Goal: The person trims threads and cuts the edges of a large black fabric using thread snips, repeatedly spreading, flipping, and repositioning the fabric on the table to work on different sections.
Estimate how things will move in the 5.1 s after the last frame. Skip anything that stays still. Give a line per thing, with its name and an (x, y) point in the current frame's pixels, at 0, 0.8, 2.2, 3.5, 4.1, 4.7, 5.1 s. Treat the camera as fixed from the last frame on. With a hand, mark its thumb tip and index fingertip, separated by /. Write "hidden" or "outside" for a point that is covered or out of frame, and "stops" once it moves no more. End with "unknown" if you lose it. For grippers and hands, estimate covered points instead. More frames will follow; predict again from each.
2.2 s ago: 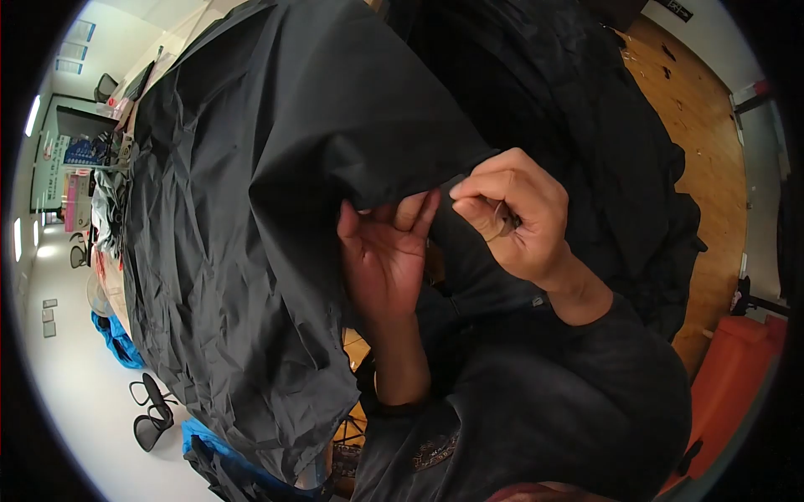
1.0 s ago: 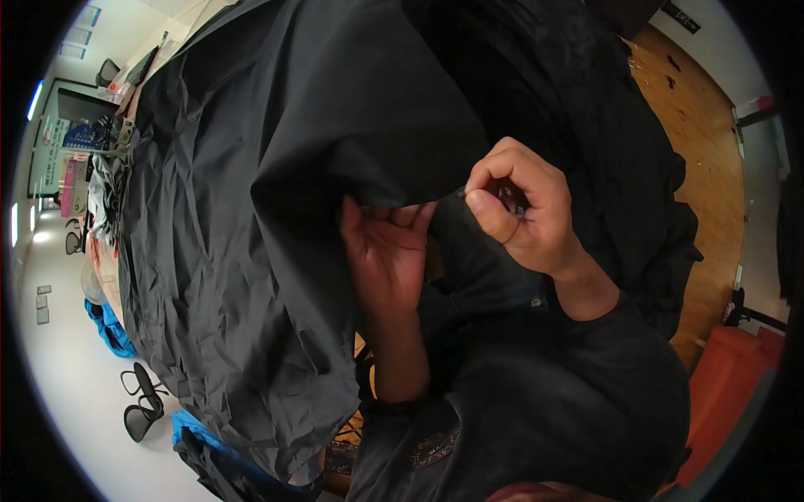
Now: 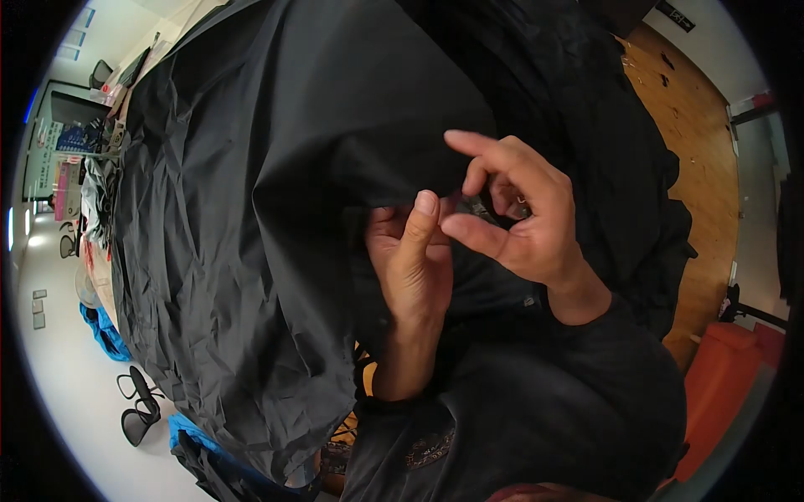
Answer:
large black fabric sheet: (266, 201) (268, 203) (265, 202) (269, 197) (261, 194) (225, 275) (141, 399)
small metal thread snips: (490, 210) (477, 187) (485, 184) (516, 197) (559, 181) (563, 56) (360, 45)
left hand: (427, 202)/(409, 165) (431, 209)/(411, 166) (423, 202)/(405, 170) (403, 191)/(412, 185) (379, 186)/(396, 192) (416, 387)/(398, 402) outside
right hand: (446, 223)/(452, 149) (465, 198)/(465, 159) (465, 189)/(468, 149) (462, 174)/(468, 161) (522, 153)/(521, 172) (512, 42)/(494, 36) unknown

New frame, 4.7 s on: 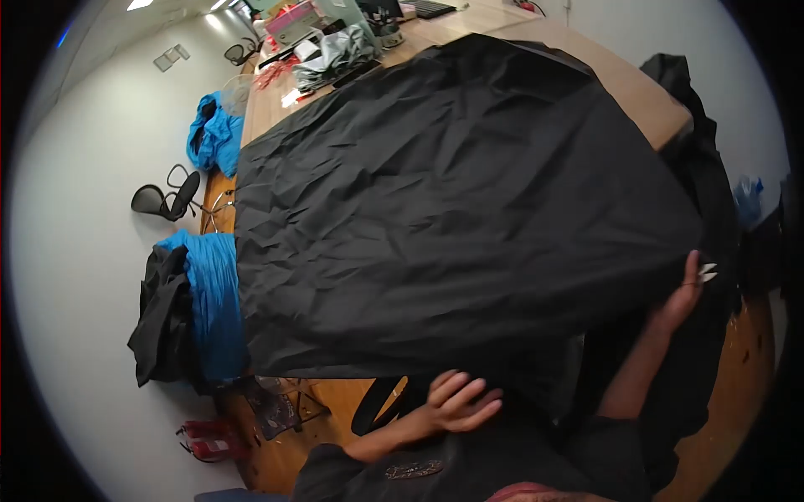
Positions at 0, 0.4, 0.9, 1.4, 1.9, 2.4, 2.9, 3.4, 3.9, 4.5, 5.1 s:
large black fabric sheet: (459, 213) (392, 191) (350, 127) (356, 133) (346, 205) (311, 223) (445, 234) (445, 230) (534, 262) (649, 433) (714, 232)
small metal thread snips: (706, 272) (637, 186) (529, 105) (446, 65) (421, 229) (479, 208) (529, 190) (567, 177) hidden hidden hidden
left hand: (490, 394)/(494, 387) (198, 335)/(167, 333) (245, 191)/(242, 154) (254, 170)/(253, 159) (221, 270)/(221, 266) (263, 390)/(268, 371) (258, 362)/(267, 342) (300, 272)/(305, 273) (334, 227)/(364, 183) (663, 320)/(678, 322) (717, 98)/(727, 97)

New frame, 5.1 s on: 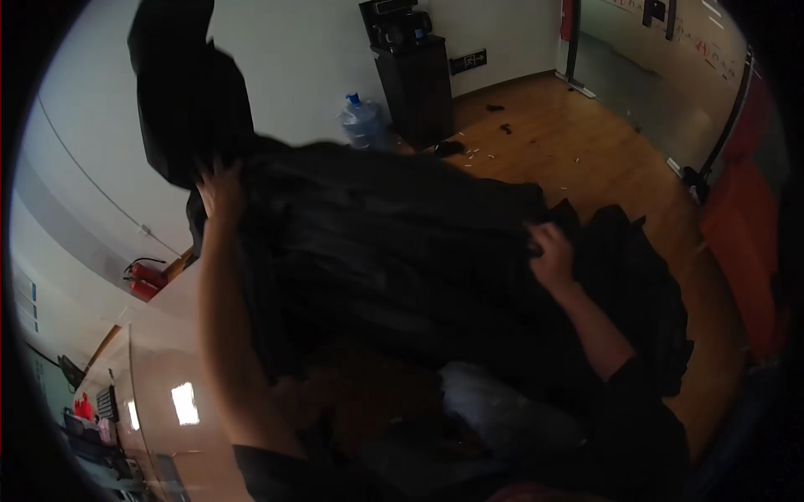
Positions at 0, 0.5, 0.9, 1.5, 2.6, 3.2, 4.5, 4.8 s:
large black fabric sheet: (371, 226) (384, 277) (388, 282) (444, 271) (444, 271) (444, 271) hidden hidden
large black fabric sheet: hidden hidden hidden (661, 351) (656, 318) (709, 361) hidden outside
left hand: (233, 182)/(237, 161) (291, 260)/(287, 255) (289, 269)/(285, 269) (352, 344)/(331, 331) (487, 449)/(474, 435) (484, 449)/(477, 431) outside unknown
right hand: (536, 254)/(526, 229) (470, 310)/(465, 286) (459, 311)/(458, 284) (524, 301)/(521, 287) (654, 344)/(649, 346) (729, 327)/(731, 331) unknown

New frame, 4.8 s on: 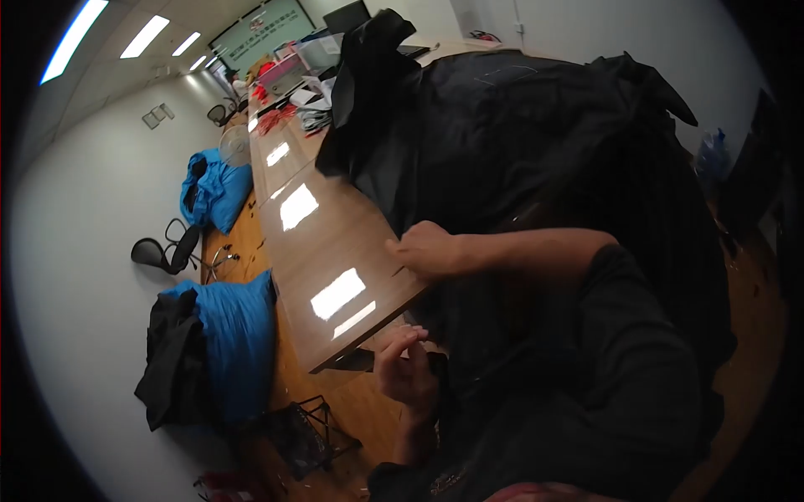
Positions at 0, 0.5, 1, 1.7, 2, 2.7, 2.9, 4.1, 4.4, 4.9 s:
large black fabric sheet: (502, 138) (435, 140) (400, 199) (404, 198) (425, 144) (378, 92) (298, 22) (392, 183) (429, 169) (445, 124)
left hand: (412, 335)/(412, 328) (380, 187)/(400, 180) (333, 282)/(331, 293) (340, 267)/(343, 256) (361, 181)/(357, 182) (404, 160)/(407, 147) (449, 177)/(450, 163) (281, 318)/(285, 300) (299, 311)/(301, 298) (299, 314)/(299, 304)
right hand: (414, 263)/(403, 250) (444, 291)/(421, 261) (511, 228)/(505, 224) (533, 208)/(525, 207) (584, 135)/(579, 137) outside (170, 179)/(174, 171) (565, 186)/(561, 180) (587, 149)/(585, 145) (570, 99)/(571, 91)

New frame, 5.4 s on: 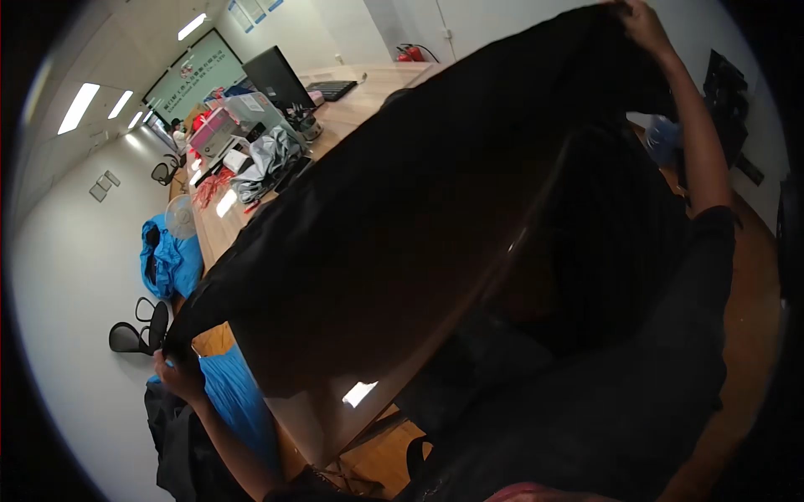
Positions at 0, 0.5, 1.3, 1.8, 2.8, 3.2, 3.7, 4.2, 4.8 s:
large black fabric sheet: (402, 163) (65, 208) (382, 247) (367, 253) (357, 278) (318, 337) (304, 358) (319, 365) (358, 386)
small metal thread snips: hidden hidden hidden (486, 235) (378, 321) (337, 350) (345, 416) (327, 414) (381, 431)
left hand: (179, 343)/(166, 346) (96, 437)/(93, 440) (309, 435)/(300, 428) (337, 294)/(327, 267) (338, 352)/(321, 328) (348, 431)/(327, 417) (312, 432)/(297, 420) (327, 437)/(323, 431) (382, 447)/(375, 438)
right hand: (614, 17)/(604, 11) outside (569, 111)/(561, 108) (480, 248)/(464, 229) (415, 204)/(415, 185) (335, 360)/(323, 357) (334, 406)/(328, 406) (335, 415)/(318, 415) (390, 435)/(367, 426)

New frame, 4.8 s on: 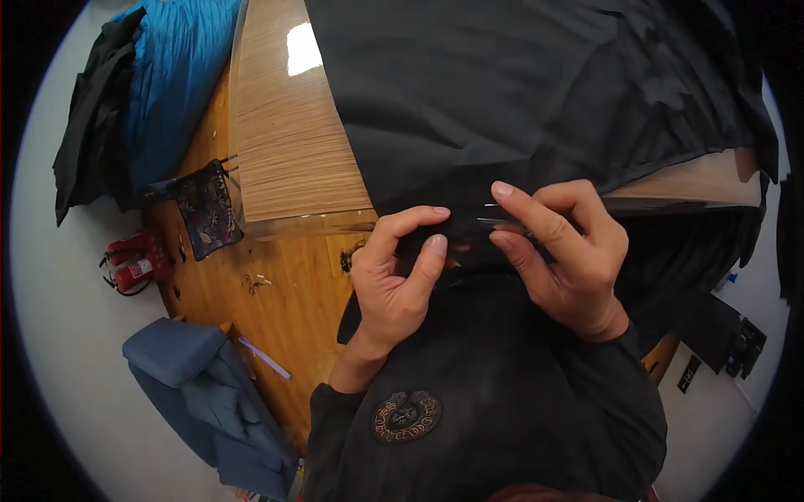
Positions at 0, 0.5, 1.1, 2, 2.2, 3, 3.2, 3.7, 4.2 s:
large black fabric sheet: (528, 82) (520, 98) (516, 95) (519, 97) (517, 101) (523, 105) (524, 107) (526, 109) (531, 115)
small metal thread snips: (502, 218) (482, 225) (483, 223) (481, 221) (445, 248) (432, 251) (435, 249) (437, 253) (456, 251)
left hand: (442, 241)/(441, 209) (443, 243)/(430, 210) (443, 239)/(432, 208) (418, 257)/(379, 201) (412, 267)/(379, 215) (412, 263)/(410, 245) (421, 259)/(419, 250) (423, 261)/(422, 255) (416, 269)/(428, 252)
right hand: (497, 235)/(497, 183) (504, 237)/(493, 204) (509, 236)/(494, 205) (499, 231)/(491, 205) (471, 255)/(459, 231) (461, 259)/(448, 235) (466, 259)/(451, 235) (468, 263)/(453, 240) (481, 260)/(471, 237)

